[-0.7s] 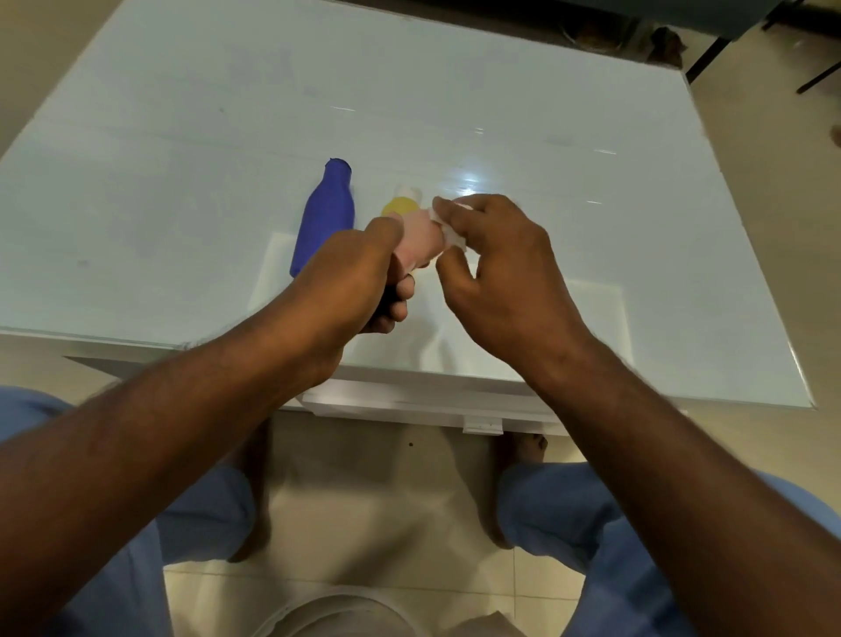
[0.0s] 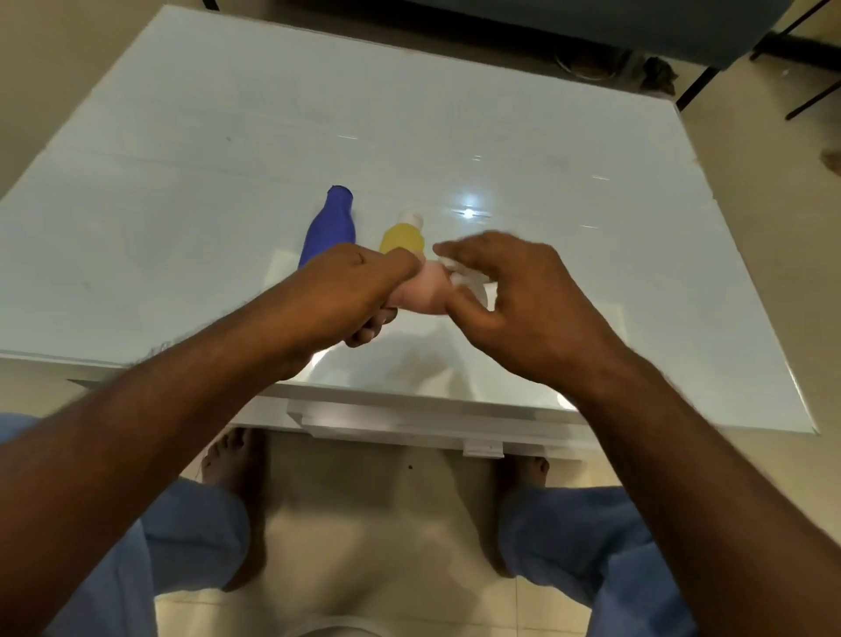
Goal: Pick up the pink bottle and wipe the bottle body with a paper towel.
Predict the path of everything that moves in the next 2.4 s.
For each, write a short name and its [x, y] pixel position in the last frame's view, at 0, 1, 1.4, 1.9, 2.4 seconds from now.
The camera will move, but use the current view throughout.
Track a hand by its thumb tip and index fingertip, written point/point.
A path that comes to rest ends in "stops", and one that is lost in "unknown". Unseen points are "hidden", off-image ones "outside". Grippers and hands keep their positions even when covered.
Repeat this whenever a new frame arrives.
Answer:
pink bottle: [415, 288] [445, 289] stops
left hand: [417, 250]/[397, 298] [434, 318]/[434, 281] [403, 324]/[381, 238] [409, 303]/[371, 209] [418, 313]/[391, 237]
right hand: [447, 284]/[436, 250] [500, 316]/[517, 289] [487, 328]/[519, 270] [462, 328]/[497, 265] [460, 305]/[487, 246]

